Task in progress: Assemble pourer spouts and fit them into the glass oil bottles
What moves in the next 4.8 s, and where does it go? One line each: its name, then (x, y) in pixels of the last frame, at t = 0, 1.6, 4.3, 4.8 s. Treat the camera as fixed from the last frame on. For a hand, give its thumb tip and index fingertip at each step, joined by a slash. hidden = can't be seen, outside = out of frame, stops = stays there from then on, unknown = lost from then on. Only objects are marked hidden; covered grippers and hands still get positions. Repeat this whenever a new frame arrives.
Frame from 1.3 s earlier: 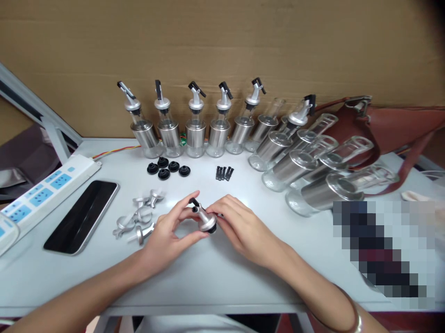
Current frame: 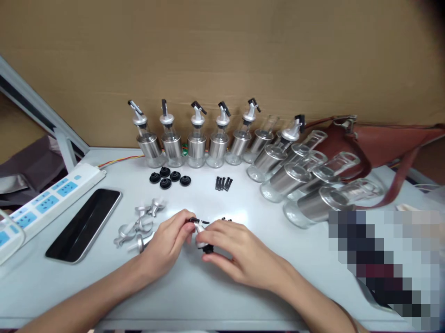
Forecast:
silver pourer spout with black lever and stopper: (202, 232) (347, 142) (328, 157) (331, 158)
left hand: (190, 220)/(194, 230) (201, 243)/(201, 230) unknown
right hand: (203, 255)/(195, 246) (295, 162)/(328, 136) (307, 165)/(307, 149) (310, 166)/(307, 151)

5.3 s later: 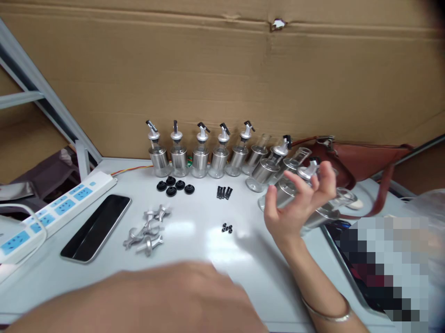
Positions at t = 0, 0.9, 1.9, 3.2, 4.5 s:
silver pourer spout body: (162, 213) (209, 217) (213, 225) (213, 228) (209, 227)
right hand: (270, 186)/(279, 171) (215, 227)/(216, 220) (218, 220)/(213, 218) (237, 227)/(231, 228) (235, 229)/(229, 235)

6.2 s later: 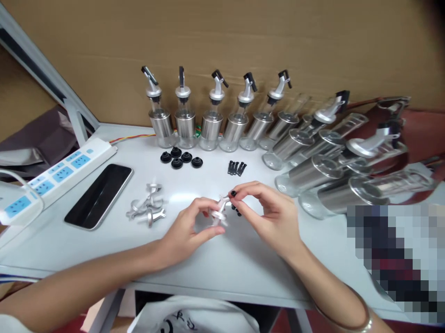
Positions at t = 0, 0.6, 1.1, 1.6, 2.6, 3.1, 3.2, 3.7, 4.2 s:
silver pourer spout body: (220, 212) (220, 208) (219, 207) (219, 207) (216, 210) (219, 213) (218, 212) (224, 231) (224, 226)
small black spout tip cap: (233, 193) (231, 198) (229, 196) (230, 195) (229, 198) (231, 200) (230, 199) (234, 206) (238, 213)
left hand: (221, 228)/(218, 211) (224, 227)/(221, 209) (223, 227)/(220, 210) (222, 226)/(214, 204) (218, 229)/(216, 209) (220, 240)/(220, 209) (220, 240)/(221, 207) (228, 256)/(230, 224) (225, 245)/(223, 222)
right hand: (235, 199)/(235, 201) (231, 201)/(236, 202) (231, 200)/(228, 197) (234, 199)/(231, 195) (234, 206)/(231, 206) (234, 203)/(231, 201) (233, 202)/(227, 198) (225, 209)/(235, 225) (220, 219)/(219, 218)

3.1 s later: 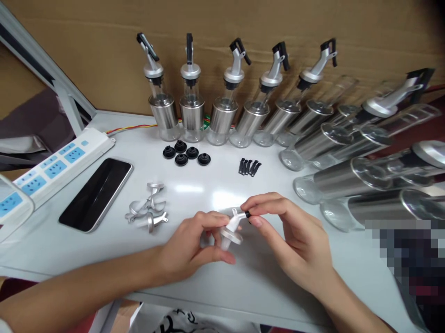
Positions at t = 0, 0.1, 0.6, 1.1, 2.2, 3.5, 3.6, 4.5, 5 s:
silver pourer spout body: (232, 230) (231, 230) (238, 255) (238, 248) (232, 220) (243, 215) (247, 212) (237, 216) (232, 225)
small black spout tip cap: (248, 215) (246, 214) (251, 223) (257, 233) (255, 221) (269, 218) (274, 217) (257, 219) hidden
black ribbed rubber stopper: (181, 160) (181, 160) (181, 160) (181, 160) (181, 160) (202, 183) (209, 197) (216, 214) (219, 221)
left hand: (233, 265)/(234, 227) (233, 267)/(236, 226) (245, 294)/(247, 247) (239, 272)/(236, 242) (170, 164)/(180, 150) (195, 189)/(203, 186) (201, 200)/(214, 194) (214, 221)/(219, 212) (221, 230)/(225, 218)
right hand: (250, 217)/(248, 216) (249, 216)/(243, 212) (239, 226)/(251, 244) (233, 238)/(232, 237) (241, 220)/(234, 218) (253, 216)/(248, 213) (257, 214)/(252, 210) (245, 221)/(241, 215) (248, 231)/(235, 238)

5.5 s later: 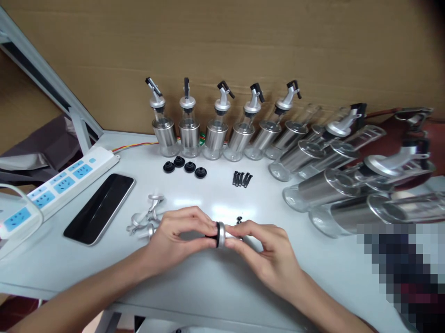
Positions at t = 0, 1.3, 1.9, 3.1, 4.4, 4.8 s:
silver pourer spout body: (222, 235) (224, 220) (220, 229) (220, 220) (219, 223) (223, 230)
black ribbed rubber stopper: (216, 235) (223, 229) (220, 238) (220, 234) (215, 235) (219, 242)
black plastic spout lever: (248, 180) (248, 180) (248, 180) (248, 180) (254, 193) (245, 193)
left hand: (217, 242)/(222, 238) (218, 230)/(220, 219) (212, 244)/(213, 231) (215, 236)/(224, 224) (214, 239)/(210, 199) (220, 247)/(215, 200)
right hand: (225, 239)/(225, 240) (226, 237)/(216, 222) (227, 252)/(214, 232) (224, 242)/(225, 228) (258, 201)/(260, 201) (256, 201)/(253, 206)

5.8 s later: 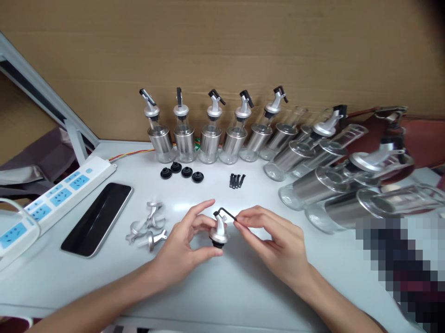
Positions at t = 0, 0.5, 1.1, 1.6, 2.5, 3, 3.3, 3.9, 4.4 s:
silver pourer spout body: (219, 232) (221, 233) (220, 233) (216, 240) (215, 238) (209, 238) (211, 242) stops
small black spout tip cap: (216, 214) (217, 214) (217, 213) (215, 236) (212, 220) (211, 218) (210, 223) stops
black ribbed rubber stopper: (218, 244) (219, 245) (218, 246) hidden hidden (204, 248) (208, 255) stops
black plastic spout lever: (227, 213) (225, 214) (223, 212) (229, 249) (222, 231) (224, 228) (227, 218) (221, 225) (221, 226)
left hand: (221, 250)/(214, 204) (223, 253)/(218, 209) (224, 257)/(217, 209) (209, 240)/(226, 228) (217, 231)/(220, 227) (216, 230)/(210, 204) (217, 234)/(211, 208) (218, 235)/(211, 220) (218, 236)/(209, 222)
right hand: (240, 221)/(240, 232) (235, 225)/(235, 234) (224, 249)/(224, 219) (221, 247)/(228, 262) (223, 232)/(222, 231) (238, 231)/(230, 236) (238, 228)/(235, 235) (229, 234)/(225, 238) (230, 235)/(223, 239)

